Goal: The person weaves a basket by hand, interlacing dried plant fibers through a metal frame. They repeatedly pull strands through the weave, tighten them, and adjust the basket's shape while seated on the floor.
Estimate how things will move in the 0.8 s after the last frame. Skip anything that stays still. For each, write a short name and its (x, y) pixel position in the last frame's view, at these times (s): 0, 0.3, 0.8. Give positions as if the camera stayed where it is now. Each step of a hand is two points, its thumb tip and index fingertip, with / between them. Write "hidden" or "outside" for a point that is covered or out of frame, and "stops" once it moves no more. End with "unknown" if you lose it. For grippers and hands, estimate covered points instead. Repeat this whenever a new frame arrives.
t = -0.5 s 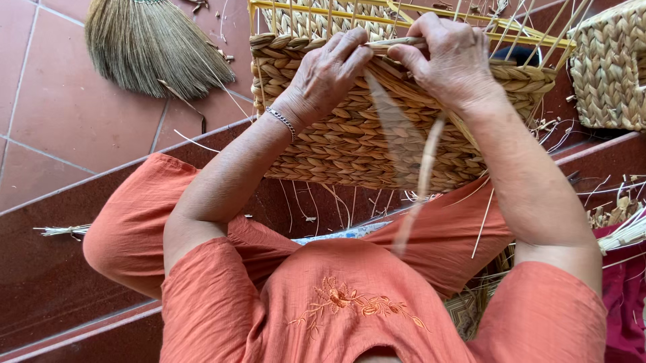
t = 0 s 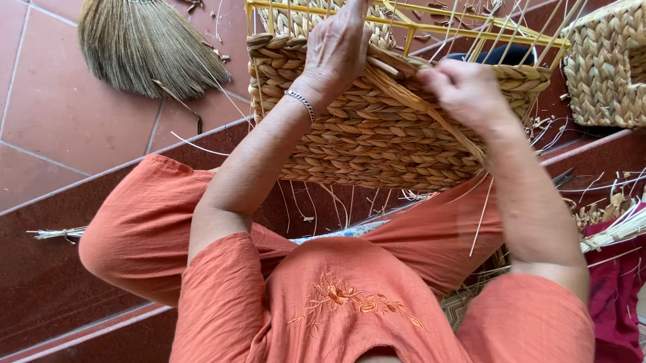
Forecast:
dried plant fiber strands: (414, 69) (436, 69) (424, 53)
left hand: (364, 24)/(360, 8) (361, 20)/(362, 23) (364, 60)/(382, 36)
right hand: (423, 74)/(430, 84) (444, 88)/(464, 80) (433, 50)/(444, 38)

